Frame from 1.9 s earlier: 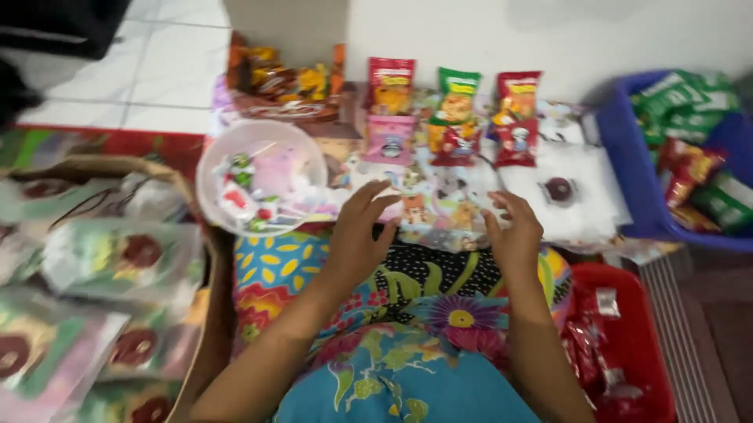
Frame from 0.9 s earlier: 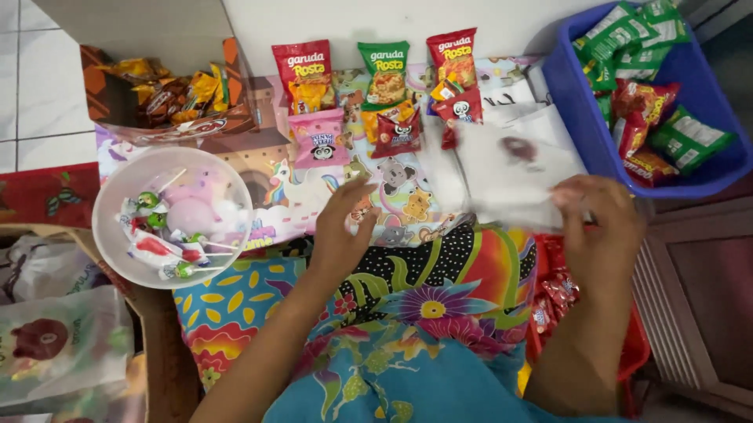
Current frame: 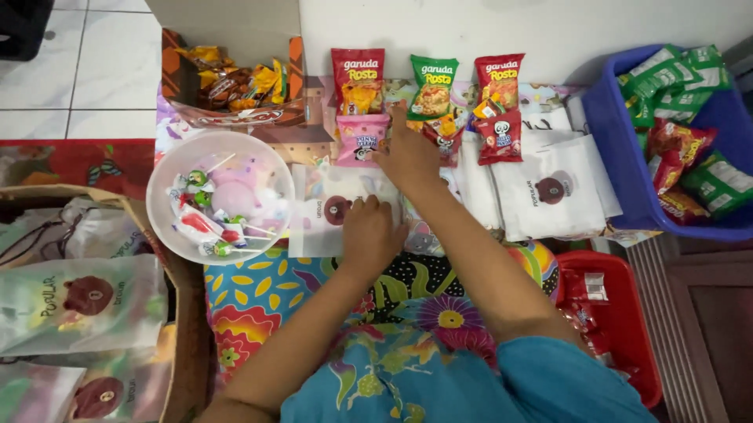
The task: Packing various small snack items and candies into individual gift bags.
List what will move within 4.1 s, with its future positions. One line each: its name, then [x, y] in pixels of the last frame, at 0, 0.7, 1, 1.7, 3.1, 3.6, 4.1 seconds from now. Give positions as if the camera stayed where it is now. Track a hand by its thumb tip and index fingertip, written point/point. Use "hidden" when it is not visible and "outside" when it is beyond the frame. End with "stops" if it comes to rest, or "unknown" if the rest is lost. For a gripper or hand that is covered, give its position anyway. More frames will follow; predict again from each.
frosted bear drawstring bag: [341, 211] [342, 210] [343, 210] [362, 202] [376, 214] [386, 196] [394, 196]
pink Hello Panda packet: [361, 139] [437, 184] [429, 202] [398, 207] hidden hidden hidden
yellow wafer packet: [360, 101] [360, 101] [360, 101] [360, 101] [423, 164] [471, 172] [496, 174]
left hand: [404, 227]/[384, 218] [394, 220]/[392, 218] [397, 221]/[395, 217] [419, 216]/[412, 219] [402, 191]/[384, 154] [374, 167]/[379, 162] [379, 159]/[382, 160]
right hand: [373, 157]/[389, 112] [457, 181]/[467, 160] [450, 194]/[452, 178] [410, 219]/[404, 215] [421, 165]/[437, 149] [483, 179]/[486, 166] [517, 189]/[526, 177]

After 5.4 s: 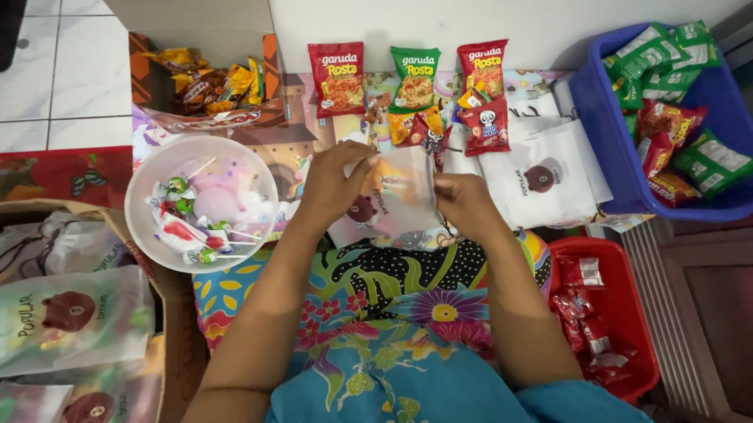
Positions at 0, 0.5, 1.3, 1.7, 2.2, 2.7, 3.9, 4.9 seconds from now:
frosted bear drawstring bag: [382, 200] [379, 205] [384, 190] [390, 192] [376, 191] [375, 191] [377, 189] [382, 180]
red Garuda Rosta packet: [338, 79] [338, 79] [338, 79] [338, 79] [338, 79] [336, 76] [435, 178] hidden
wrapped lollipop: [372, 120] [372, 120] [372, 120] [407, 149] hidden hidden hidden hidden
left hand: [374, 161]/[378, 156] [385, 164]/[391, 162] [359, 126]/[354, 126] [403, 169]/[394, 141] [384, 200]/[375, 166] [344, 98]/[299, 63] [393, 218]/[372, 165] [356, 136]/[358, 132]
right hand: [421, 199]/[412, 187] [406, 196]/[389, 180] [447, 157]/[458, 136] [459, 161]/[459, 153] [428, 193]/[419, 197] [438, 193]/[428, 180] [449, 185]/[448, 171] [404, 182]/[386, 169]

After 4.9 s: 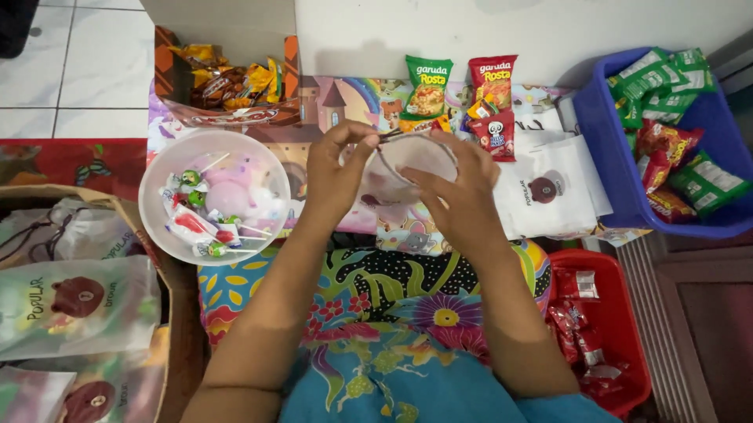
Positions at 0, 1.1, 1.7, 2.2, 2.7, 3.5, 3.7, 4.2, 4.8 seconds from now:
frosted bear drawstring bag: [398, 182] [382, 186] [368, 171] [203, 196] outside outside outside hidden hidden
left hand: [376, 138]/[378, 134] [381, 205]/[373, 161] [352, 151]/[336, 129] [196, 233]/[171, 222] outside [70, 274]/outside [261, 236]/[213, 197] [403, 230]/[409, 208] [405, 224]/[408, 202]
right hand: [420, 185]/[404, 171] [499, 195]/[495, 177] [405, 201]/[417, 171] [295, 226]/[289, 189] [256, 257]/[254, 217] [356, 208]/[355, 178] [398, 205]/[400, 181] [502, 197]/[518, 180] [560, 192]/[566, 195]

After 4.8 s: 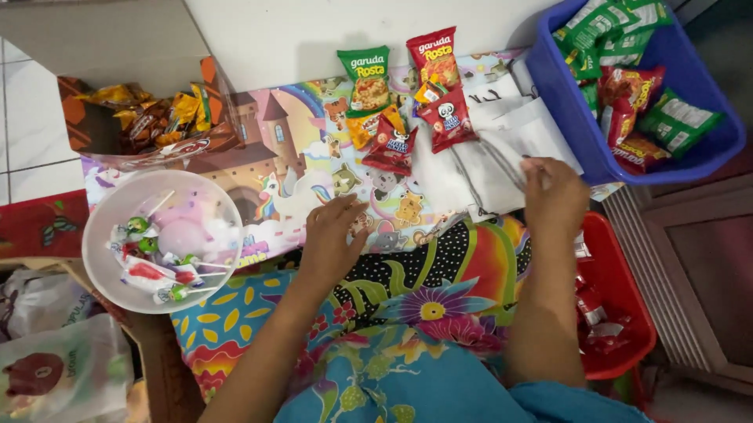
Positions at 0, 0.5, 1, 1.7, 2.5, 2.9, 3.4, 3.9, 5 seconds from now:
frosted bear drawstring bag: [515, 162] [343, 182] [309, 196] [309, 191] [309, 203] [322, 192] [329, 189] stops
red Hello Panda packet: [391, 148] [391, 148] [383, 149] [414, 180] [373, 187] hidden hidden hidden hidden
yellow wafer packet: [369, 126] [369, 126] [369, 126] [369, 126] [369, 126] [369, 126] [369, 126] [380, 120] [349, 203]
left hand: [367, 231]/[366, 207] [308, 233]/[334, 204] [338, 243]/[328, 219] [357, 218]/[351, 219] [361, 215]/[356, 219] [365, 209]/[361, 217] [338, 217]/[318, 174] [354, 236]/[330, 180] [354, 241]/[325, 182]
right hand: [521, 166]/[527, 168] [389, 194]/[382, 203] [380, 158]/[377, 135] [416, 200]/[419, 167] [368, 207]/[382, 196] [359, 203]/[356, 193] [398, 141]/[393, 124] [399, 141]/[392, 108] [374, 204]/[367, 193]

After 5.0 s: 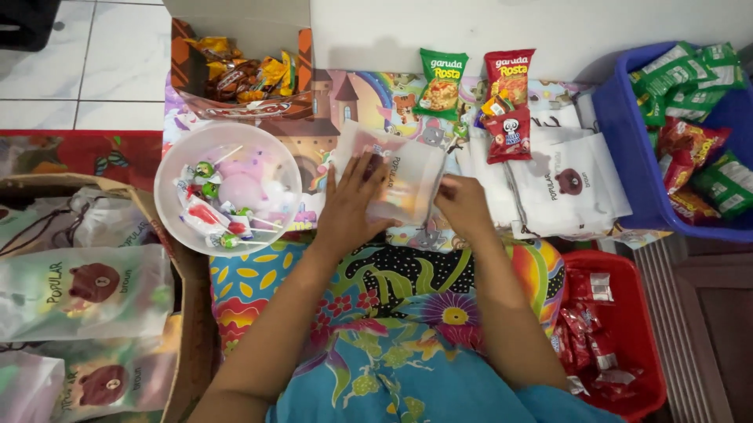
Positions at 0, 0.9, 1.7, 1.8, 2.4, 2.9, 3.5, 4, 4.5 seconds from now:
frosted bear drawstring bag: [386, 173] [377, 170] [378, 168] [376, 167] [374, 169] [376, 168] [377, 166] [375, 166] [441, 132]
green Garuda Rosta packet: [441, 83] [441, 83] [441, 83] [441, 83] [435, 88] [475, 166] [422, 171] [410, 165] [451, 127]
wrapped lollipop: [460, 134] [444, 139] [419, 177] hidden hidden hidden hidden hidden hidden
left hand: [400, 226]/[387, 163] [371, 205]/[377, 155] [388, 218]/[376, 155] [388, 217]/[376, 154] [389, 218]/[373, 155] [391, 218]/[375, 154] [404, 212]/[377, 151] [409, 224]/[382, 154] [422, 168]/[387, 105]
right hand: [425, 195]/[421, 184] [454, 146]/[449, 138] [422, 175]/[414, 175] [434, 166]/[425, 161] [432, 96]/[470, 59] [480, 161]/[495, 144] [427, 184]/[439, 168] [411, 173]/[419, 180] [458, 158]/[466, 153]

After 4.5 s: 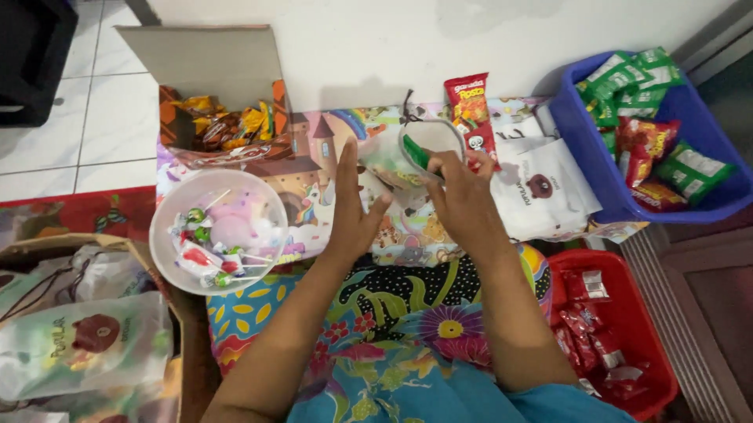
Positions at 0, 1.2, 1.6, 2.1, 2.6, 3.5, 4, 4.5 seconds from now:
frosted bear drawstring bag: [402, 159] [435, 186] [402, 184] [258, 193] outside outside hidden hidden
left hand: [393, 193]/[353, 140] [354, 125]/[371, 147] [396, 187]/[388, 167] [266, 217]/[220, 187] outside outside [381, 188]/[374, 157] [476, 212]/[479, 190]
right hand: [424, 179]/[430, 174] [542, 187]/[531, 177] [409, 215]/[424, 166] [295, 225]/[303, 157] [63, 360]/outside [128, 335]/[73, 307] [450, 180]/[458, 157] [496, 201]/[503, 195]

